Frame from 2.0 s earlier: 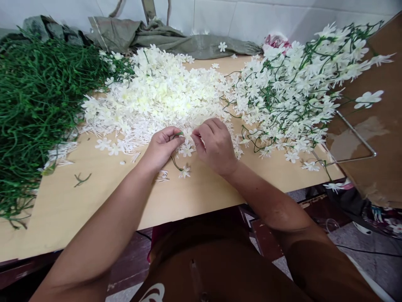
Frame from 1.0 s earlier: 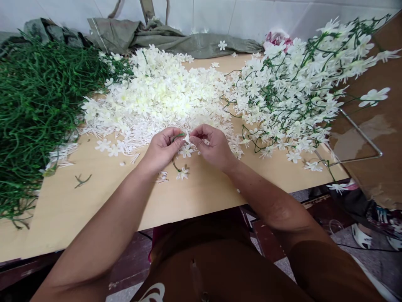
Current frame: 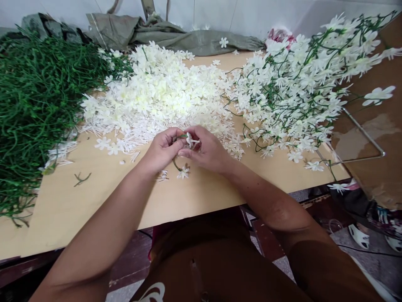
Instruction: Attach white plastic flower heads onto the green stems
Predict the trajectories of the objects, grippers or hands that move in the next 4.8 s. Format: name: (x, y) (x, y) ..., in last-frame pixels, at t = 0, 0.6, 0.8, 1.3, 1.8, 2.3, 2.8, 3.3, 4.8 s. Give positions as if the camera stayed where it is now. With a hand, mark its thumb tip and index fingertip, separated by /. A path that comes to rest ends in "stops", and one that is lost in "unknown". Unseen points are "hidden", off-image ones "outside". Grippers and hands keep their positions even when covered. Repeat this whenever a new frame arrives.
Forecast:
left hand: (188, 143)/(186, 141) (189, 144)/(186, 144) (189, 141)/(187, 144) (193, 135)/(183, 152) (195, 137)/(183, 153) (196, 138)/(184, 154) (197, 139)/(186, 154) (196, 135)/(189, 151) (159, 115)/(166, 121)
right hand: (176, 154)/(185, 137) (184, 139)/(196, 148) (187, 136)/(197, 147) (190, 135)/(204, 146) (188, 138)/(196, 148) (185, 141)/(194, 149) (185, 140)/(193, 149) (191, 136)/(197, 144) (206, 137)/(205, 139)

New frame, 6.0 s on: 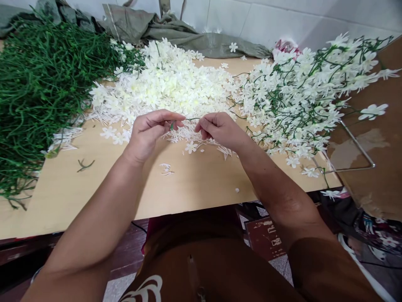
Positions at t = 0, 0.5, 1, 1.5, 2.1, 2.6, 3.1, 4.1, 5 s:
thin green plastic stem: (181, 121) (154, 112) (179, 138) (162, 132) (168, 135) (168, 135) (172, 135) (173, 154) (173, 161)
white plastic flower head: (191, 147) (191, 147) (194, 140) (186, 126) (192, 129) (192, 131) (192, 133) (195, 133) (195, 136)
left hand: (173, 125)/(182, 120) (158, 105)/(154, 106) (195, 146)/(193, 140) (185, 127)/(176, 128) (191, 133)/(184, 134) (191, 130)/(186, 127) (191, 133)/(189, 131) (187, 133)/(188, 144) (195, 140)/(185, 151)
right hand: (192, 119)/(197, 133) (200, 146)/(195, 149) (203, 138)/(199, 141) (195, 134)/(197, 131) (190, 133)/(195, 132) (191, 129)/(197, 132) (187, 133)/(196, 135) (192, 133)/(201, 144) (189, 138)/(198, 148)

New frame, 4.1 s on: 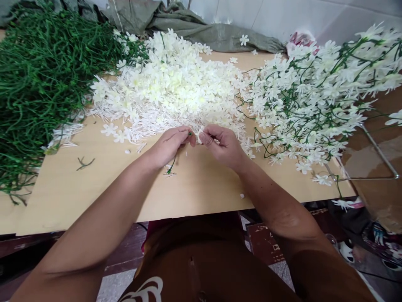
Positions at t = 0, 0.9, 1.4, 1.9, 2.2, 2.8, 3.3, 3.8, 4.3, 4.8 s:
thin green plastic stem: (176, 155) (175, 162) (176, 166) (176, 165) (183, 159) (183, 160) (184, 160) (182, 163) (184, 158) (187, 156)
white plastic flower head: (200, 134) (200, 137) (202, 140) (203, 138) (204, 139) (201, 141) (200, 143) (201, 144) (204, 136) (202, 134)
left hand: (192, 134)/(193, 145) (200, 141)/(189, 153) (206, 142)/(199, 156) (206, 138)/(196, 152) (204, 137)/(194, 151) (204, 139)/(193, 151) (207, 143)/(194, 156) (209, 144)/(195, 155) (204, 136)/(196, 149) (199, 136)/(197, 147)
right hand: (197, 134)/(207, 146) (194, 139)/(203, 150) (195, 146)/(207, 152) (195, 146)/(208, 148) (197, 138)/(206, 149) (192, 143)/(206, 151) (193, 150)/(201, 153) (193, 150)/(200, 153) (199, 143)/(203, 145) (195, 143)/(202, 137)

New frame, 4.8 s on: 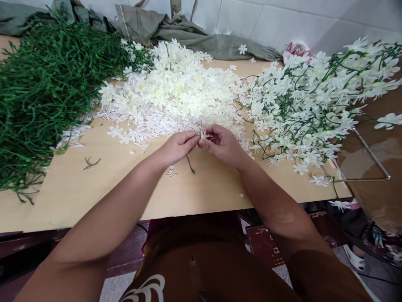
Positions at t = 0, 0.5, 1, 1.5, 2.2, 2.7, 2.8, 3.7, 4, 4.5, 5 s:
thin green plastic stem: (188, 157) (196, 126) (178, 131) (169, 131) (167, 133) (170, 138) (173, 140) (180, 143) (181, 132) (178, 129) (176, 128)
white plastic flower head: (203, 136) (217, 126) (198, 151) (193, 151) (188, 146) (187, 154) (188, 155) (195, 156) (190, 150) (189, 143) (190, 141)
white plastic flower head: hidden hidden hidden hidden hidden hidden (221, 116) (194, 129) (198, 132) (196, 129) (195, 129)
left hand: (200, 138)/(198, 148) (191, 117)/(197, 135) (179, 128)/(184, 119) (175, 110)/(171, 123) (163, 98)/(156, 126) (175, 111)/(168, 131) (183, 120)/(180, 133) (197, 128)/(189, 133) (194, 130)/(189, 131) (192, 129)/(186, 132) (192, 128)/(187, 129)
right hand: (197, 144)/(204, 138) (215, 128)/(214, 126) (215, 146)/(204, 141) (202, 142)/(193, 142) (216, 121)/(211, 127) (217, 119)/(211, 124) (221, 116)/(215, 119) (202, 131)/(193, 131) (210, 127)/(210, 125) (208, 124)/(211, 129) (202, 127)/(203, 131)

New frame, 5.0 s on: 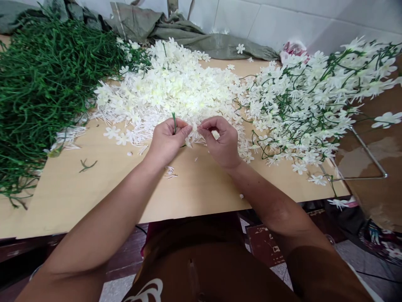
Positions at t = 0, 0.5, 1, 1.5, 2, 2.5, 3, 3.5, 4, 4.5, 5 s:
thin green plastic stem: (175, 129) (176, 132) (177, 135) (177, 136) (177, 137) (179, 137) (179, 137) (180, 137) (182, 135) stops
white plastic flower head: (188, 142) (192, 143) (194, 144) (195, 146) (197, 148) (201, 151) (200, 151) (200, 152) (200, 152) (198, 148) (197, 144)
left hand: (191, 129)/(185, 129) (199, 130)/(188, 130) (196, 129)/(188, 130) (194, 128)/(185, 129) (195, 130)/(185, 130) (195, 129)/(188, 129) (196, 130)/(190, 129) (198, 131)/(191, 129) (206, 133)/(193, 131) (204, 133)/(193, 133) (203, 133)/(192, 135)
right hand: (200, 128)/(202, 131) (198, 130)/(201, 135) (198, 129)/(202, 136) (200, 129)/(203, 135) (199, 131)/(201, 138) (204, 131)/(202, 136) (202, 132)/(199, 137) (200, 133)/(199, 140) (200, 126)/(207, 129) (193, 132)/(202, 127) (196, 132)/(206, 142)

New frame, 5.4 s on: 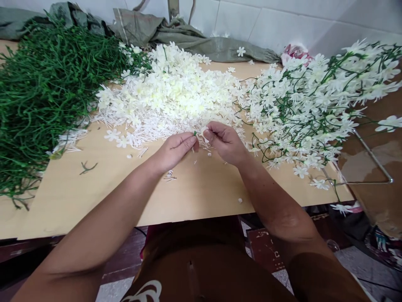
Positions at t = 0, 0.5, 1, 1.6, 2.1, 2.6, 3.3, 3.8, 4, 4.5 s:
thin green plastic stem: (191, 137) (197, 142) (195, 147) (196, 144) (196, 148) (191, 153) (184, 161) (178, 164) (175, 166) (176, 169)
white plastic flower head: hidden hidden hidden hidden hidden hidden (197, 172) (186, 180) (181, 183) (183, 185)
white plastic flower head: (203, 133) (208, 137) (205, 141) (202, 142) (202, 145) (205, 141) (204, 141) (205, 142) (204, 143) (204, 148)
left hand: (203, 138)/(197, 153) (204, 144)/(202, 158) (200, 147)/(188, 164) (206, 140)/(192, 154) (209, 142)/(191, 156) (207, 138)/(197, 152) (201, 134)/(197, 147) (204, 142)/(195, 153) (205, 144)/(192, 156) (203, 150)/(194, 160)
right hand: (202, 131)/(214, 141) (203, 138)/(219, 145) (201, 140)/(217, 148) (199, 144)/(210, 153) (196, 150)/(208, 156) (200, 142)/(207, 151) (203, 138)/(208, 150) (201, 142)/(212, 151) (200, 144)/(210, 153) (200, 150)/(206, 155)

